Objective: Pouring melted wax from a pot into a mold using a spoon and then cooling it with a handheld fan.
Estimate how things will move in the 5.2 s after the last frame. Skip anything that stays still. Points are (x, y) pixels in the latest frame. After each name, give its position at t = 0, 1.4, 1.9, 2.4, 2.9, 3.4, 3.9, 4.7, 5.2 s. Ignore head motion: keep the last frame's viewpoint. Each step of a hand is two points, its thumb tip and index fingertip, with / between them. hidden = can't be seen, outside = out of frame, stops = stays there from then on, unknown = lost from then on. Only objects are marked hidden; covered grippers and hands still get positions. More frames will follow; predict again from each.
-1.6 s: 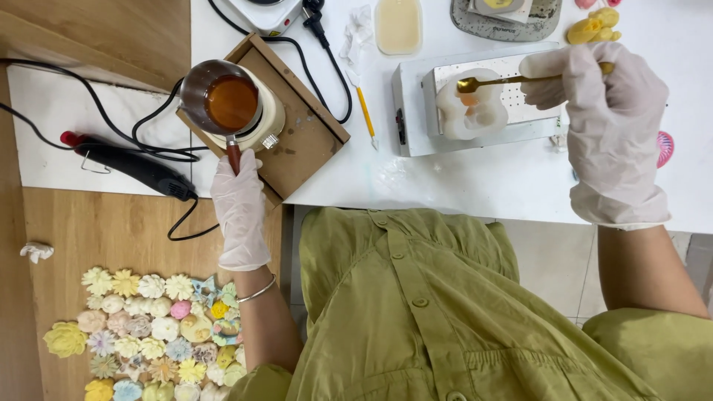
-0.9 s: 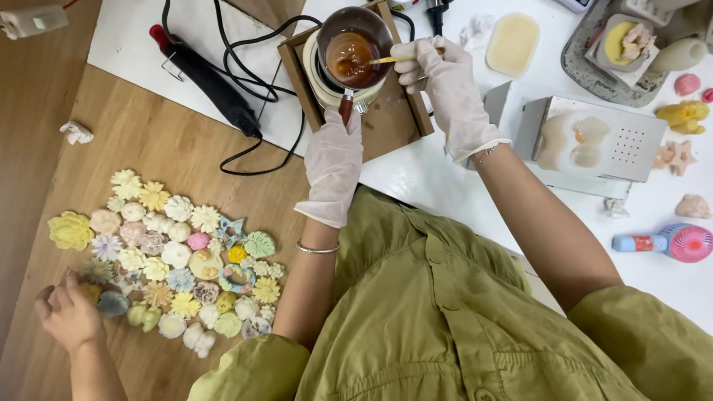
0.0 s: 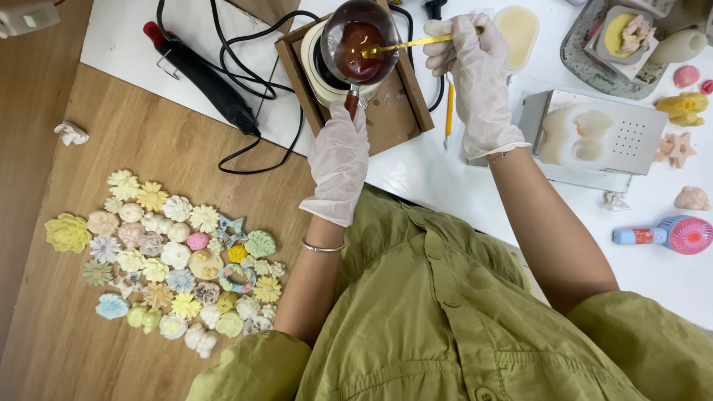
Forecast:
long gold spoon: (421, 42) (624, 97) (682, 152) (663, 142) (429, 57) (401, 63) (406, 62) (639, 117) (669, 159)
small steel pot with wooden handle: (360, 45) (347, 59) (356, 59) (340, 56) (342, 56) (352, 55) (348, 54) (348, 62) (355, 66)
left hand: (359, 111)/(346, 117) (353, 120)/(347, 127) (360, 117)/(354, 125) (345, 117)/(339, 122) (347, 118)/(334, 126) (350, 118)/(339, 127) (348, 117)/(337, 124) (353, 122)/(341, 128) (359, 127)/(346, 130)
right hand: (463, 17)/(441, 30) (707, 91)/(661, 95) outside (706, 160)/(687, 169) (478, 34)/(444, 46) (429, 38)/(405, 54) (458, 35)/(426, 48) outside/(678, 122) outside/(701, 160)

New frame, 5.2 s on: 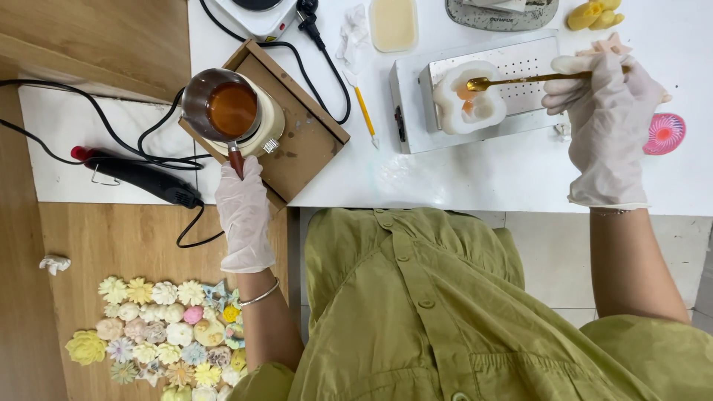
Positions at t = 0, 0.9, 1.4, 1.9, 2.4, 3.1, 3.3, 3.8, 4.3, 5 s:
long gold spoon: (546, 77) (413, 82) (218, 126) (252, 104) stops
yellow craft knife: (364, 113) (364, 113) (364, 113) (367, 97) (386, 113) (571, 149) (564, 163) (557, 162) stops
white silicone mold: (469, 98) (469, 98) (469, 98) (469, 98) (469, 98) (469, 98) (469, 98) (434, 107) (418, 111) (430, 107)
perforated metal box: (505, 87) (505, 87) (505, 87) (505, 87) (505, 87) (505, 87) (505, 87) (472, 91) (459, 96) (461, 93)
rectangular glass base plate: (478, 102) (478, 102) (478, 102) (478, 102) (478, 102) (478, 102) (478, 102) (459, 99) (443, 104) (444, 108)
left hand: (253, 159)/(249, 164) (240, 157)/(236, 164) (282, 221)/(280, 219) (390, 119)/(385, 120) (396, 139)/(385, 144) (411, 191)/(377, 179) (396, 160)/(366, 162) (393, 141)/(384, 144) (379, 145)/(373, 144) (366, 253)/(362, 220)
right hand: (614, 55)/(579, 65) (473, 69)/(453, 92) (234, 138)/(227, 127) (467, 177)/(458, 159) (484, 188)/(479, 165) (551, 158)/(559, 161) (551, 155)/(566, 164) (558, 64)/(538, 80) (542, 72)/(517, 81) (446, 89)/(441, 88)

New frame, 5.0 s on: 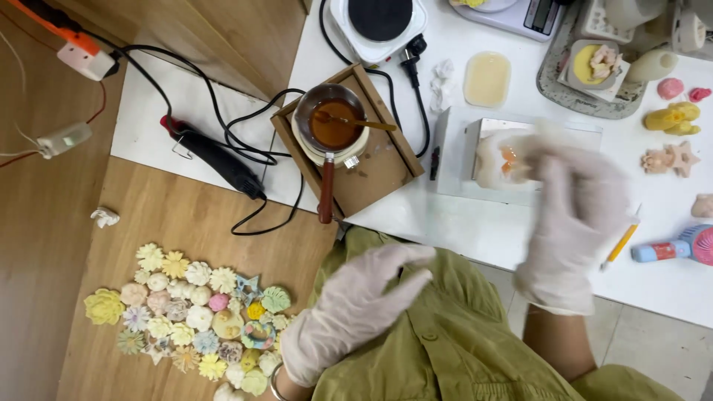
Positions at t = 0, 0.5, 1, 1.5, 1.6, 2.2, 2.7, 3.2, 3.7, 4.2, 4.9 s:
long gold spoon: (359, 123) (331, 117) (363, 129) (362, 135) (363, 136) (440, 136) (579, 171) (544, 159) (386, 128) (367, 131) (516, 151)
small steel pot with wooden handle: (331, 119) (321, 113) (321, 120) (323, 121) (322, 121) (317, 121) (319, 120) (321, 118) (325, 116) (328, 119) (319, 120)
left hand: (424, 281)/(426, 249) (326, 174)/(307, 169) (327, 168)/(340, 187) (328, 172)/(340, 190) (327, 172)/(339, 190) (324, 169)/(336, 190) (324, 167)/(337, 188) (326, 166)/(338, 186) (330, 165)/(339, 184) (335, 171)/(341, 184) (325, 167)/(336, 186)
right hand: (550, 157)/(547, 156) (361, 113)/(361, 108) (399, 114)/(380, 122) (399, 111)/(376, 125) (407, 111)/(377, 124) (504, 120)/(464, 128) (654, 173)/(600, 170) (553, 182)/(555, 184) (420, 117)/(397, 123) (407, 108)/(379, 119) (582, 146)/(537, 147)

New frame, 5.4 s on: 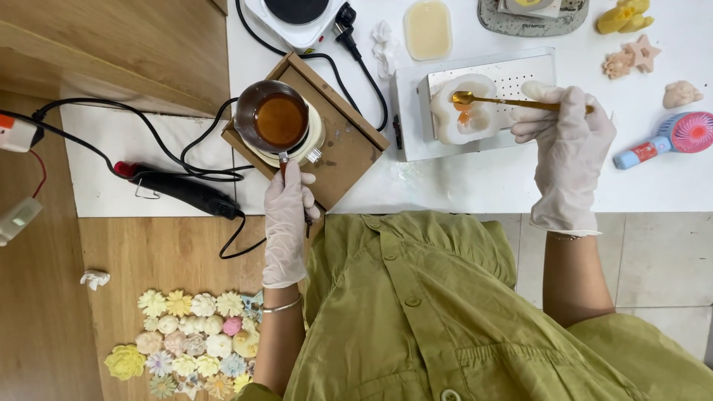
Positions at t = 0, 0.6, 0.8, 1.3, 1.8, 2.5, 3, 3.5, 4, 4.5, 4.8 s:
long gold spoon: (521, 104) (505, 106) (504, 102) (325, 116) (334, 112) (514, 99) (528, 93) (528, 96) (340, 105) (333, 108) (344, 102)
small steel pot with wooden handle: (272, 118) (270, 116) (270, 118) (285, 116) (285, 117) (278, 117) (278, 115) (280, 117) (286, 114) (292, 114) (284, 113)
left hand: (292, 163)/(309, 177) (291, 162)/(307, 172) (291, 163)/(306, 169) (308, 165)/(311, 172) (306, 164)/(311, 175) (300, 163)/(311, 173) (298, 161)/(306, 164) (298, 162)/(304, 169) (308, 162)/(309, 170) stops
right hand: (581, 89)/(551, 97) (532, 106)/(519, 118) (568, 104)/(530, 109) (345, 85)/(327, 102) (366, 78)/(340, 97) (585, 80)/(538, 90) (570, 76)/(545, 85) (560, 75)/(544, 91) (364, 75)/(353, 88) (353, 73)/(337, 91) (378, 63)/(355, 84)

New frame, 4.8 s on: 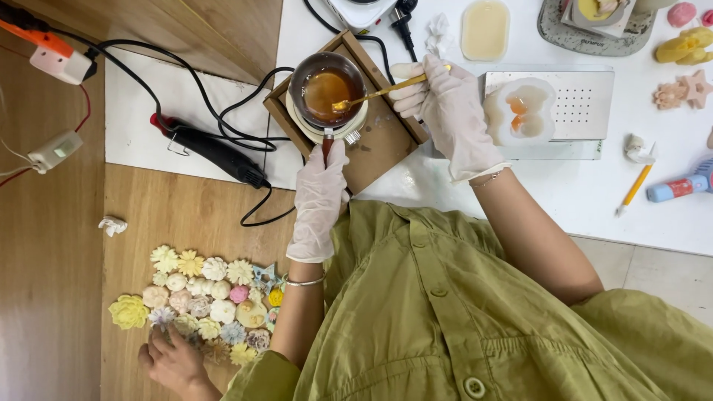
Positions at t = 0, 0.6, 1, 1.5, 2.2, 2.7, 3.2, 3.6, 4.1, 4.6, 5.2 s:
long gold spoon: (390, 89) (588, 110) (562, 135) (539, 145) (536, 111) (372, 87) (377, 88) (383, 90) (466, 79) (603, 113) (558, 109)
small steel pot with wooden handle: (328, 91) (305, 94) (305, 94) (305, 94) (305, 94) (327, 102) (338, 98) (338, 98) (332, 100) (326, 97) (323, 95)
left hand: (341, 144)/(340, 148) (294, 168)/(277, 156) (374, 164)/(356, 161) (325, 126)/(335, 127) (373, 203)/(371, 195) (333, 148)/(355, 159) (348, 147)/(365, 165) (347, 149)/(356, 151) (341, 149)/(357, 167) (330, 145)/(351, 165) (326, 144)/(346, 161)
right hand: (433, 54)/(405, 72) (685, 98)/(632, 110) (613, 129)/(584, 133) (583, 143)/(565, 146) (609, 96)/(578, 107) (399, 45)/(386, 66) (397, 47)/(382, 72) (419, 49)/(396, 73) (538, 45)/(497, 62) (691, 103)/(649, 105) (576, 128)/(578, 135)

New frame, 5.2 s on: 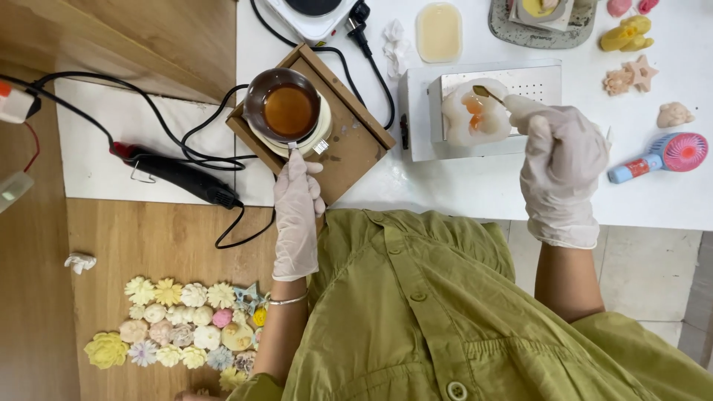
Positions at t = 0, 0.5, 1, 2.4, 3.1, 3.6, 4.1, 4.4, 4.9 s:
long gold spoon: (508, 105) (345, 104) (345, 105) (535, 102) (418, 90) (343, 100) (360, 97) (417, 83) (554, 100)
small steel pot with wooden handle: (282, 107) (286, 115) (290, 113) (297, 107) (290, 111) (286, 115) (290, 113) (294, 111) (303, 107)
left hand: (292, 155)/(315, 170) (311, 156)/(326, 169) (314, 159)/(311, 159) (303, 155)/(316, 163) (307, 153)/(321, 171) (316, 155)/(315, 163) (317, 155)/(317, 160) (311, 153)/(322, 170) (305, 154)/(317, 167)
right hand: (525, 122)/(529, 128) (375, 76)/(359, 89) (375, 72)/(355, 90) (587, 81)/(554, 95) (468, 64)/(437, 77) (360, 67)/(344, 86) (397, 58)/(370, 79) (477, 47)/(440, 64) (630, 82)/(585, 88)

